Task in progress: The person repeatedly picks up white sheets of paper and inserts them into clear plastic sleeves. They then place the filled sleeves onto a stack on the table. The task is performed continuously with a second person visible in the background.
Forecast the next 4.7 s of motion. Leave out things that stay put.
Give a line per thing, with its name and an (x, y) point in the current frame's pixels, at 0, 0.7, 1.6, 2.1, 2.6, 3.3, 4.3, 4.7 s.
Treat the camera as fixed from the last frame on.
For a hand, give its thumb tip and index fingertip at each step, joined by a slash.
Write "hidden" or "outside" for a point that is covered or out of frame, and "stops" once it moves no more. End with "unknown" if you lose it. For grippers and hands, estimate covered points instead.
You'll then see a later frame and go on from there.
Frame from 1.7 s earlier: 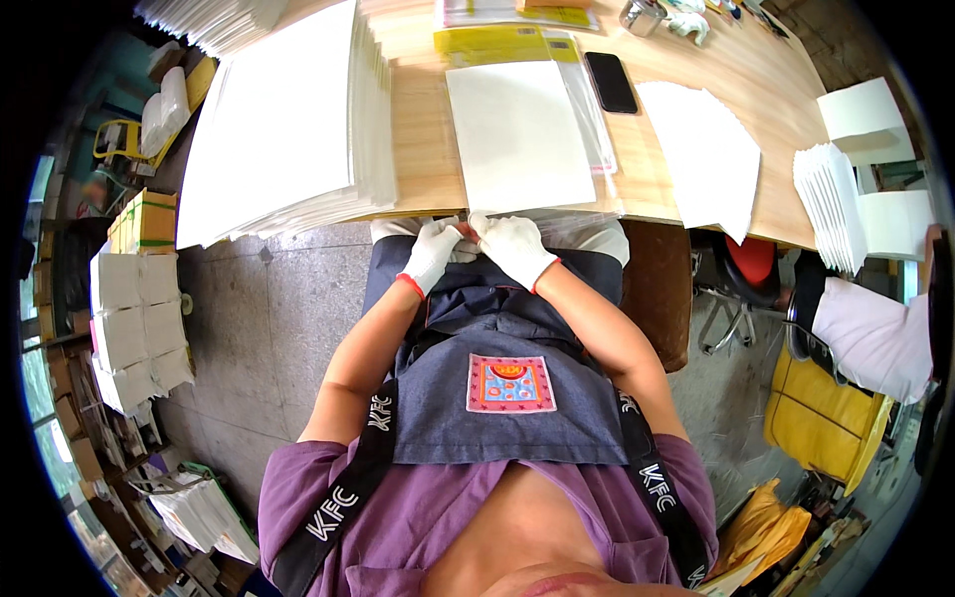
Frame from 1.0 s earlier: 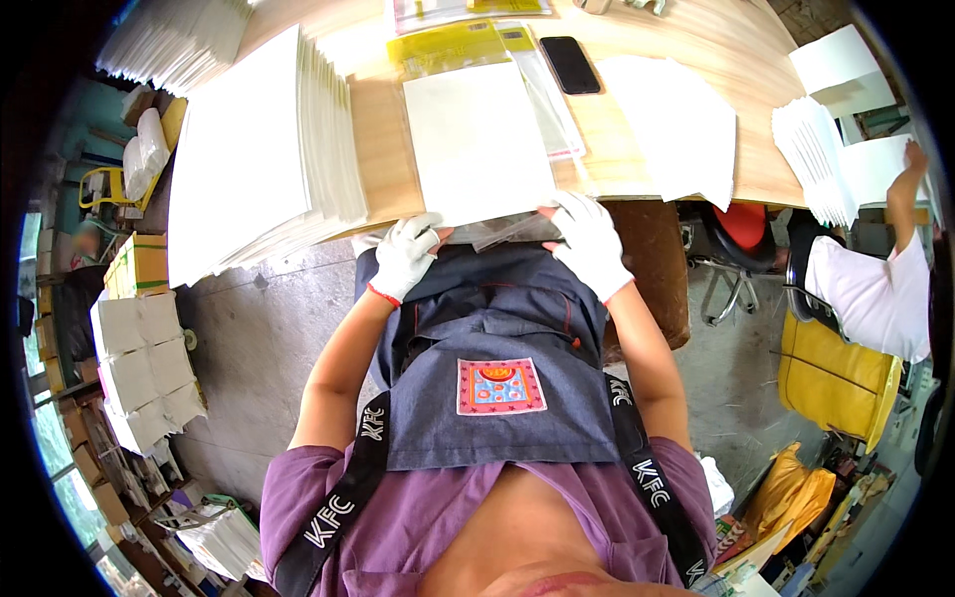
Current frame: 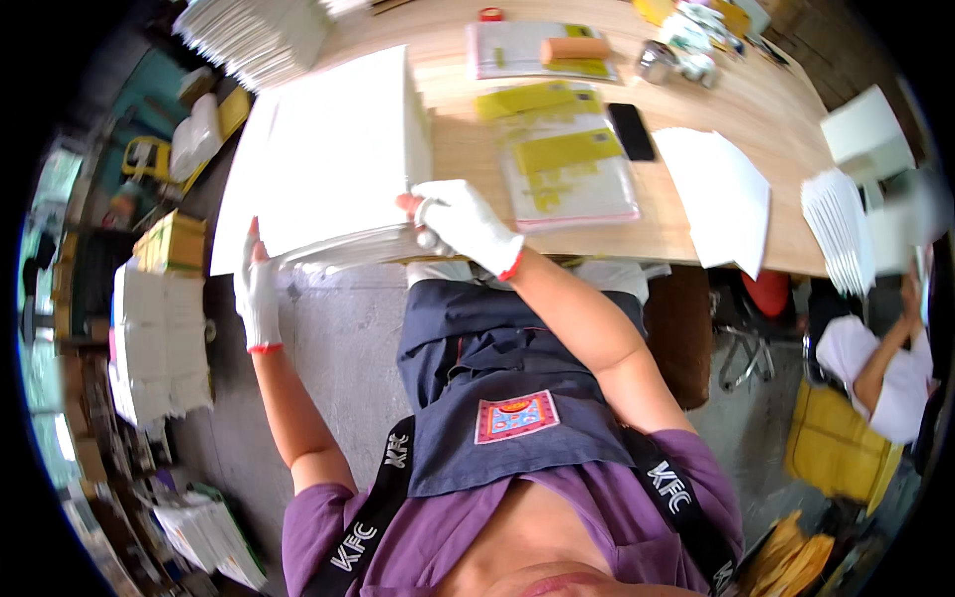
white sheet in clear sleeve: (321, 157) (346, 149) stops
white paper sheet: (707, 197) (703, 200) (620, 310) (619, 281) (600, 261) (565, 196) (558, 194) (553, 199)
clear plastic sleeve: (567, 176) (589, 182) (555, 157) (547, 157) (555, 157) (565, 189) (559, 191) (555, 196)
left hand: (249, 252)/(243, 229) (574, 277)/(582, 246) (546, 224)/(542, 212) (512, 215)/(524, 203) (509, 220)/(518, 200) (551, 285)/(558, 281) (498, 280)/(502, 269) (503, 285)/(503, 280)
right hand: (408, 204)/(412, 221) (745, 265)/(738, 262) (712, 328)/(690, 312) (684, 326)/(673, 316) (651, 322)/(644, 314) (605, 285)/(594, 273) (674, 378)/(678, 372) (606, 289)/(609, 268)

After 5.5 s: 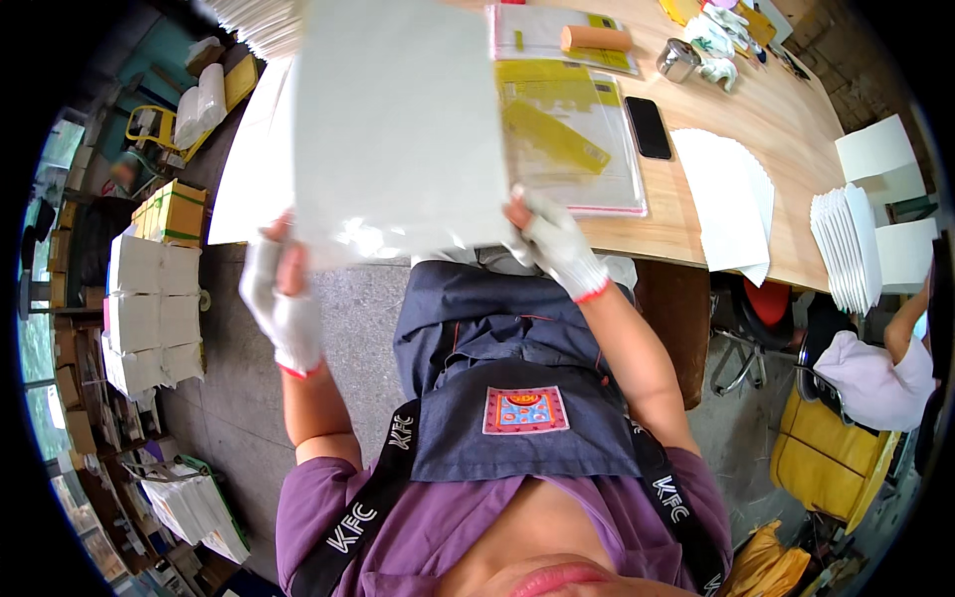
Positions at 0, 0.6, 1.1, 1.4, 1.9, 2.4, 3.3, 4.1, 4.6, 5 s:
white paper sheet: (398, 127) (330, 125) stops
clear plastic sleeve: (398, 127) (330, 125) stops
white paper sheet: (719, 201) (719, 201) (720, 204) (718, 207) (668, 254) (621, 265) (604, 260) (570, 174) (565, 185) (567, 185)
clear plastic sleeve: (567, 157) (567, 157) (571, 148) (568, 146) (564, 142) (566, 139) (565, 155) (569, 169) (566, 181) (569, 182)
left hand: (295, 242)/(293, 208) (475, 299)/(485, 272) (550, 235)/(557, 199) (533, 223)/(545, 200) (525, 197)/(539, 185) (513, 189)/(528, 178) (605, 274)/(608, 253) (504, 257)/(513, 256) (495, 264)/(496, 264) (511, 268)/(511, 263)
right hand: (514, 205)/(511, 224) (567, 250)/(568, 265) (716, 266)/(712, 271) (713, 269)/(709, 274) (726, 315)/(718, 291) (669, 318)/(661, 310) (639, 321)/(629, 315) (528, 267)/(532, 259) (678, 356)/(683, 357) (614, 282)/(619, 265)

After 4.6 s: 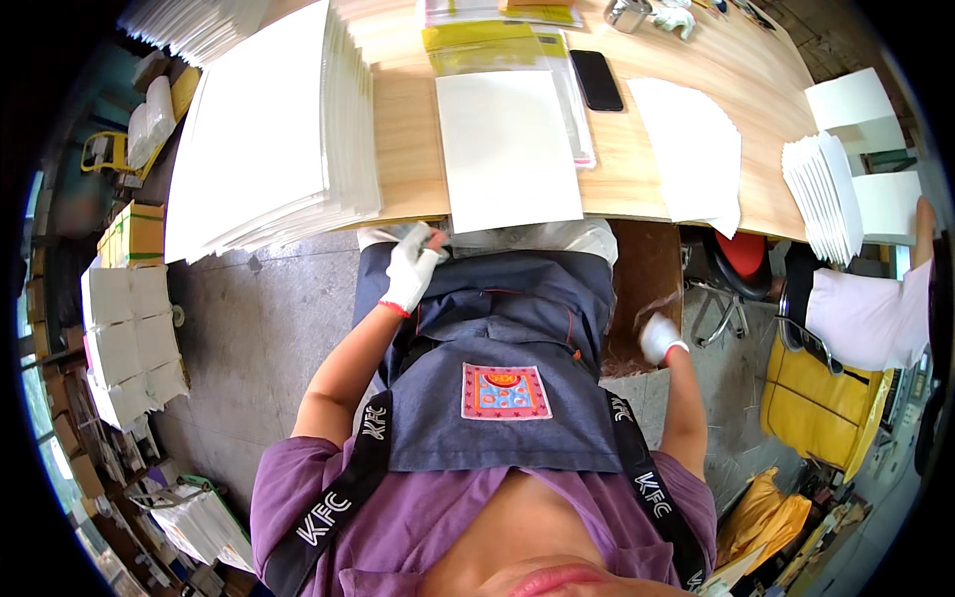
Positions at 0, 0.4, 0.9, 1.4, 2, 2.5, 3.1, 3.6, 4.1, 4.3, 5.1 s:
white paper sheet: (507, 149) (509, 149) (489, 166) (241, 112) (256, 122) stops
clear plastic sleeve: (506, 145) (508, 146) (490, 166) (243, 112) (256, 122) stops
white paper sheet: (683, 152) (683, 152) (683, 152) (683, 152) (683, 152) (680, 150) (668, 183) (593, 213) (567, 214) (565, 213) (552, 219)
clear plastic sleeve: hidden hidden hidden (506, 97) (506, 97) (506, 97) (488, 95) (486, 91) (489, 94) (493, 95) (501, 114)
left hand: (442, 240)/(444, 239) (459, 243)/(458, 238) (439, 238)/(432, 217) (178, 227)/(172, 204) (204, 270)/(182, 259) (379, 275)/(370, 250) (486, 169)/(492, 143) (470, 154)/(477, 139) (451, 150)/(465, 137) (453, 148)/(475, 135) (547, 217)/(554, 205)
right hand: (651, 314)/(657, 315) (571, 245)/(574, 227) (570, 229)/(564, 237) (343, 150)/(354, 166) (442, 160)/(434, 186) (677, 221)/(670, 223) (686, 241)/(672, 242) (678, 262)/(663, 238) (626, 275)/(619, 256) (621, 275)/(616, 257) (594, 290)/(585, 282)

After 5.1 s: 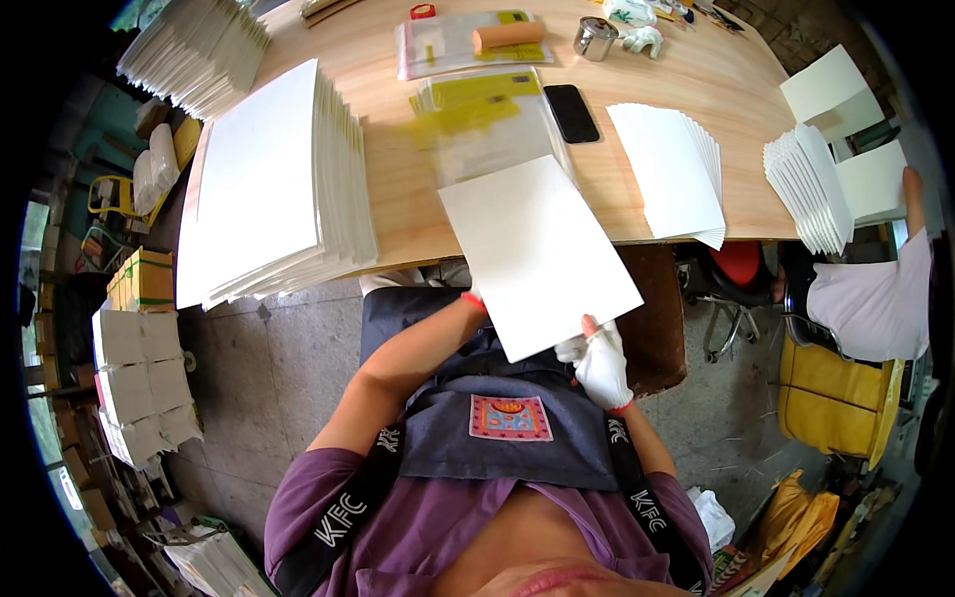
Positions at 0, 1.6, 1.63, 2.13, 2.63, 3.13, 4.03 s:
white paper sheet: (539, 254) (501, 194) (502, 194) (489, 211) (242, 167) (256, 185) (256, 185)
clear plastic sleeve: (485, 157) (500, 189) (501, 190) (490, 211) (244, 166) (256, 185) (256, 185)
white paper sheet: (664, 170) (664, 170) (664, 170) (664, 170) (664, 170) (664, 170) (650, 213)
left hand: (536, 252)/(542, 239) (458, 282)/(460, 274) (459, 282)/(459, 276) (441, 278)/(436, 260) (183, 286)/(176, 260) (283, 335)/(279, 322) (470, 219)/(475, 199)
right hand: (585, 317)/(576, 310) (595, 300)/(602, 290) (583, 293)/(587, 278) (566, 262)/(563, 269) (348, 197)/(357, 214) (585, 222)/(576, 225) (678, 265)/(670, 265)

